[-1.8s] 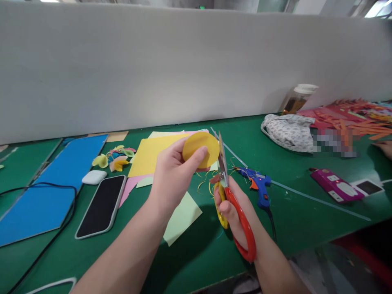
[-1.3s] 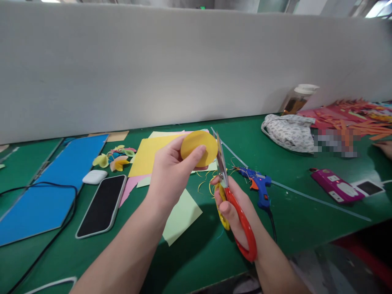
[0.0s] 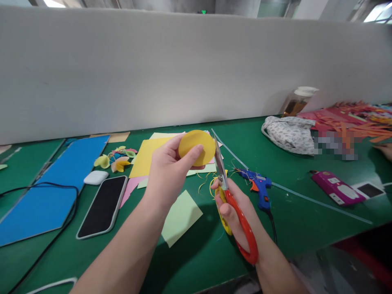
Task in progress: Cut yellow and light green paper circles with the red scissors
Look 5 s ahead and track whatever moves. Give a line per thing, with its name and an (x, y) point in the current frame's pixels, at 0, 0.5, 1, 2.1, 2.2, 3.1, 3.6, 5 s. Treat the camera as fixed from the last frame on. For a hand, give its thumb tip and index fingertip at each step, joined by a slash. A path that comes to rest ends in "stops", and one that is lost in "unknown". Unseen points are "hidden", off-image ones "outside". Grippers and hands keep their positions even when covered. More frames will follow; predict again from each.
yellow paper circle: (197, 148) (196, 147) (194, 146) (232, 178) (234, 177) (182, 176) (182, 181) (203, 200)
red and yellow handled scissors: (227, 197) (227, 197) (227, 196) (268, 182) (269, 181) (227, 194) (228, 193) (235, 189)
left hand: (206, 143)/(202, 139) (204, 142)/(201, 138) (203, 141)/(198, 137) (232, 181)/(250, 186) (231, 175)/(244, 161) (185, 180)/(181, 171) (186, 188)/(184, 174) (206, 200)/(206, 191)
right hand: (219, 203)/(213, 192) (220, 203)/(213, 193) (218, 203)/(214, 194) (246, 180)/(248, 165) (245, 181)/(250, 164) (210, 200)/(216, 185) (210, 202)/(213, 202) (212, 200)/(217, 187)

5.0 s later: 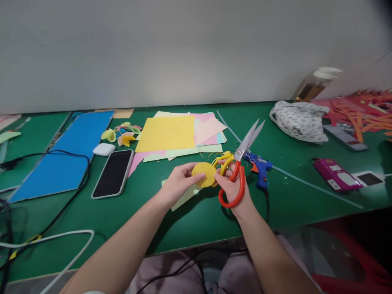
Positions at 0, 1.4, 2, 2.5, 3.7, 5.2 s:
yellow paper circle: (204, 174) (208, 127) (213, 131) (215, 133) (213, 132) (208, 128)
red and yellow handled scissors: (236, 166) (227, 164) (229, 165) (230, 163) (230, 164) (228, 166)
left hand: (208, 173)/(208, 166) (216, 123)/(216, 126) (219, 126)/(221, 129) (223, 130)/(222, 133) (221, 129)/(221, 131) (215, 124)/(214, 121)
right hand: (213, 174)/(219, 163) (229, 175)/(218, 146) (228, 175)/(220, 148) (229, 170)/(220, 148) (228, 170)/(219, 149) (223, 169)/(215, 154)

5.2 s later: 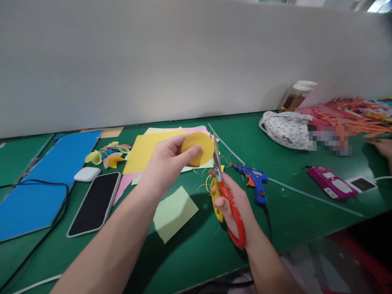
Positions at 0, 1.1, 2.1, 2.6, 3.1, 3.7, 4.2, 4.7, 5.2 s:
yellow paper circle: (198, 149) (193, 146) (189, 144) (187, 143) (186, 142) (193, 147) (196, 151) (194, 150) (191, 149)
left hand: (204, 145)/(204, 140) (197, 143)/(197, 133) (193, 139)/(192, 129) (190, 137)/(189, 127) (188, 134)/(186, 124) (198, 143)/(195, 129) (201, 147)/(200, 130) (200, 145)/(196, 129) (197, 144)/(193, 128)
right hand: (216, 197)/(208, 173) (214, 201)/(206, 176) (211, 203)/(204, 177) (210, 204)/(204, 178) (208, 203)/(204, 179) (218, 209)/(206, 174) (219, 206)/(207, 174) (219, 206)/(206, 175) (215, 206)/(206, 177)

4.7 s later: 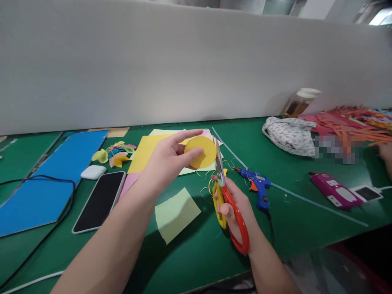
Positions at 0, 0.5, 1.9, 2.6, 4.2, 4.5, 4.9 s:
yellow paper circle: (200, 153) (197, 151) (202, 153) (202, 153) (195, 150) stops
left hand: (207, 147)/(203, 132) (204, 147)/(199, 131) (207, 148)/(204, 142) (208, 149)/(206, 142) (202, 143)/(199, 133) (201, 143)/(197, 132) (199, 140)/(196, 130)
right hand: (224, 207)/(211, 177) (221, 208)/(210, 179) (221, 209)/(212, 175) (221, 203)/(212, 176) (221, 203)/(210, 179) (216, 207)/(208, 180) (216, 208)/(208, 180)

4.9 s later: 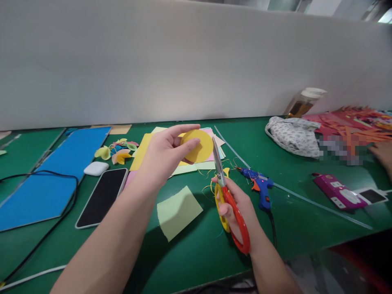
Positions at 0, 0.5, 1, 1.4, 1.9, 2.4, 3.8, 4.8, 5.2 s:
yellow paper circle: (197, 146) (213, 152) (231, 181) (216, 185) (176, 215) (174, 210) stops
red and yellow handled scissors: (225, 192) (234, 189) (255, 180) (242, 183) (206, 197) (207, 196) (194, 199) stops
left hand: (204, 138)/(200, 128) (215, 153)/(210, 144) (226, 179)/(224, 160) (212, 186)/(210, 177) (178, 213)/(183, 203) (170, 197)/(172, 184) (174, 206)/(183, 196) (172, 229)/(185, 223) (174, 235)/(183, 225)
right hand: (221, 207)/(212, 179) (226, 182)/(221, 174) (244, 175)/(242, 163) (232, 178)/(229, 171) (207, 203)/(206, 188) (207, 202)/(207, 191) (202, 196)/(194, 180) (186, 208)/(181, 191) (185, 207)/(181, 192)

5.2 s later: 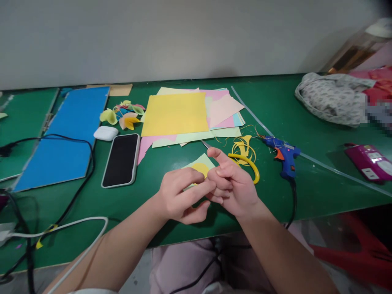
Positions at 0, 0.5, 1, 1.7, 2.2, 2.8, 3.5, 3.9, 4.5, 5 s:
left hand: (204, 198)/(215, 190) (206, 197)/(213, 190) (206, 189)/(213, 180) (204, 192)/(212, 165) (201, 185)/(190, 145) (196, 158)/(196, 146) (201, 167)/(199, 136) (196, 160)/(194, 135) (189, 155)/(200, 152) (199, 165)/(202, 150)
right hand: (215, 172)/(210, 156) (212, 175)/(206, 159) (215, 170)/(211, 156) (212, 187)/(208, 208) (196, 193)/(182, 193) (191, 183)/(179, 170) (193, 182)/(183, 170) (193, 182)/(182, 168) (200, 175)/(185, 156) (200, 177)/(186, 156)

